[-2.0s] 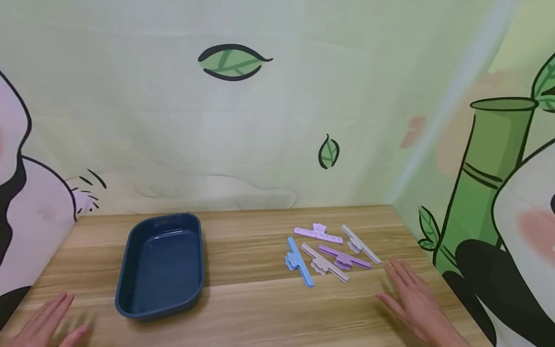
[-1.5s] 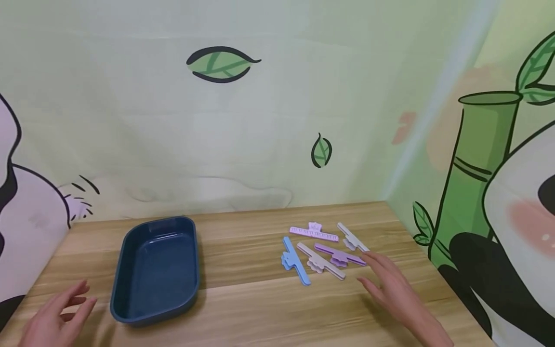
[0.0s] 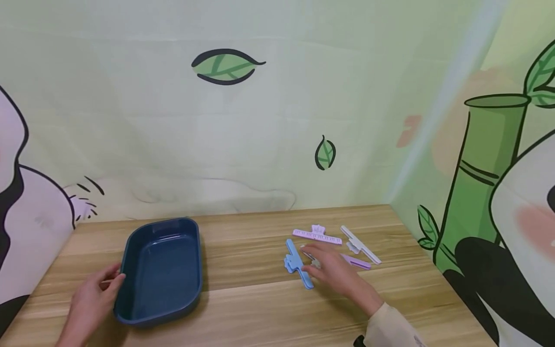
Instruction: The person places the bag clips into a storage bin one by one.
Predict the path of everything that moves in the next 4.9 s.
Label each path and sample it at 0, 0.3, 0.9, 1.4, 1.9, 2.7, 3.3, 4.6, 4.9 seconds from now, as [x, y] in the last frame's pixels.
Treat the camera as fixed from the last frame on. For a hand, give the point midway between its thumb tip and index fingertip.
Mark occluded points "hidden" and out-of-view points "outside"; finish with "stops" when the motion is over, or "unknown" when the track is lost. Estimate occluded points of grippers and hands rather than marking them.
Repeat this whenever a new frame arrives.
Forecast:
blue bag clip: [297, 263] [297, 263] [294, 264] [294, 263] [294, 264] [297, 255] [299, 238] [297, 217] [290, 218]
right hand: [296, 252] [288, 254] [284, 256] [284, 255] [283, 254] [288, 239] [291, 224] [289, 203] [282, 203]

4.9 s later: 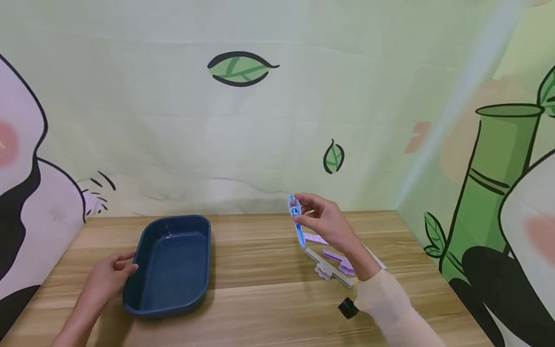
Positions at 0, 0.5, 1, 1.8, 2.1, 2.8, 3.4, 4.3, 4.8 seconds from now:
blue bag clip: [297, 220] [277, 223] [248, 228] [199, 241] [183, 245] [155, 249] [150, 251] [150, 257] [156, 272]
right hand: [290, 205] [270, 208] [244, 213] [198, 225] [183, 229] [159, 233] [154, 234] [153, 240] [155, 247]

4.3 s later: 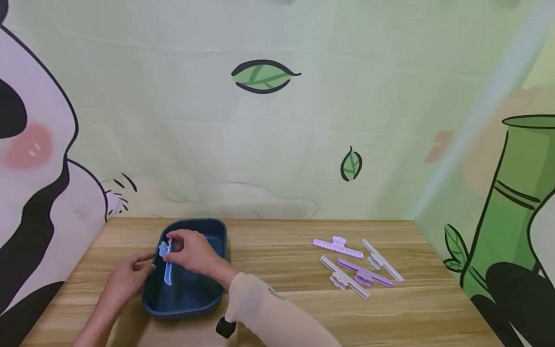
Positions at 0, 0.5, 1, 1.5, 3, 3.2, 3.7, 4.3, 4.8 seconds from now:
blue bag clip: [167, 258] [172, 273] [172, 274] [180, 273] stops
right hand: [171, 241] [173, 248] [176, 247] [182, 246] [228, 229] [236, 228] [256, 226] [281, 224] [304, 222]

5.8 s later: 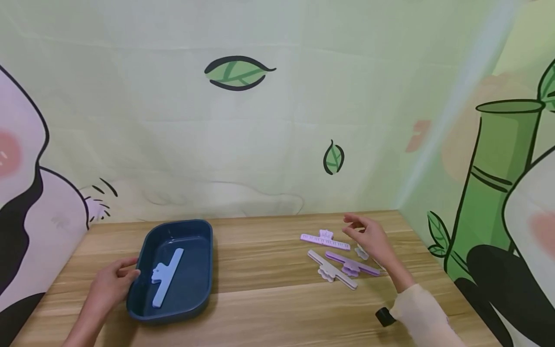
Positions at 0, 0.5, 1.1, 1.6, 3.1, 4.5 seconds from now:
right hand: [336, 219] [353, 219] [360, 218] [358, 223] [350, 245] [353, 242]

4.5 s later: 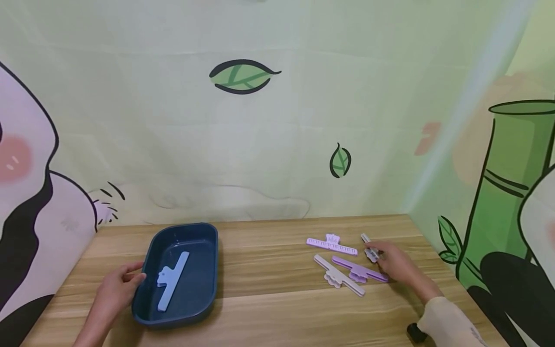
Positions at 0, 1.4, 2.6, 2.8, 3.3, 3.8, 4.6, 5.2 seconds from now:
white bag clip: [375, 253] [392, 230] [387, 227] [380, 227] [361, 226] [344, 223] [314, 225] [289, 227]
right hand: [360, 247] [379, 215] [375, 212] [369, 212] [350, 211] [334, 209] [306, 209] [283, 213]

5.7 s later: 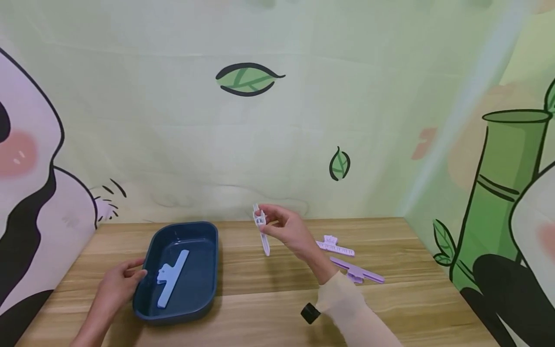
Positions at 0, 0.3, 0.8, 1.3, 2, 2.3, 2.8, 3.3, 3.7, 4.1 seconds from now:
white bag clip: [262, 228] [247, 231] [225, 237] [205, 244] [180, 256] [174, 258] [176, 267] [185, 279] stops
right hand: [258, 214] [244, 216] [224, 221] [205, 227] [182, 237] [178, 238] [177, 247] [182, 257] [186, 252] [189, 248]

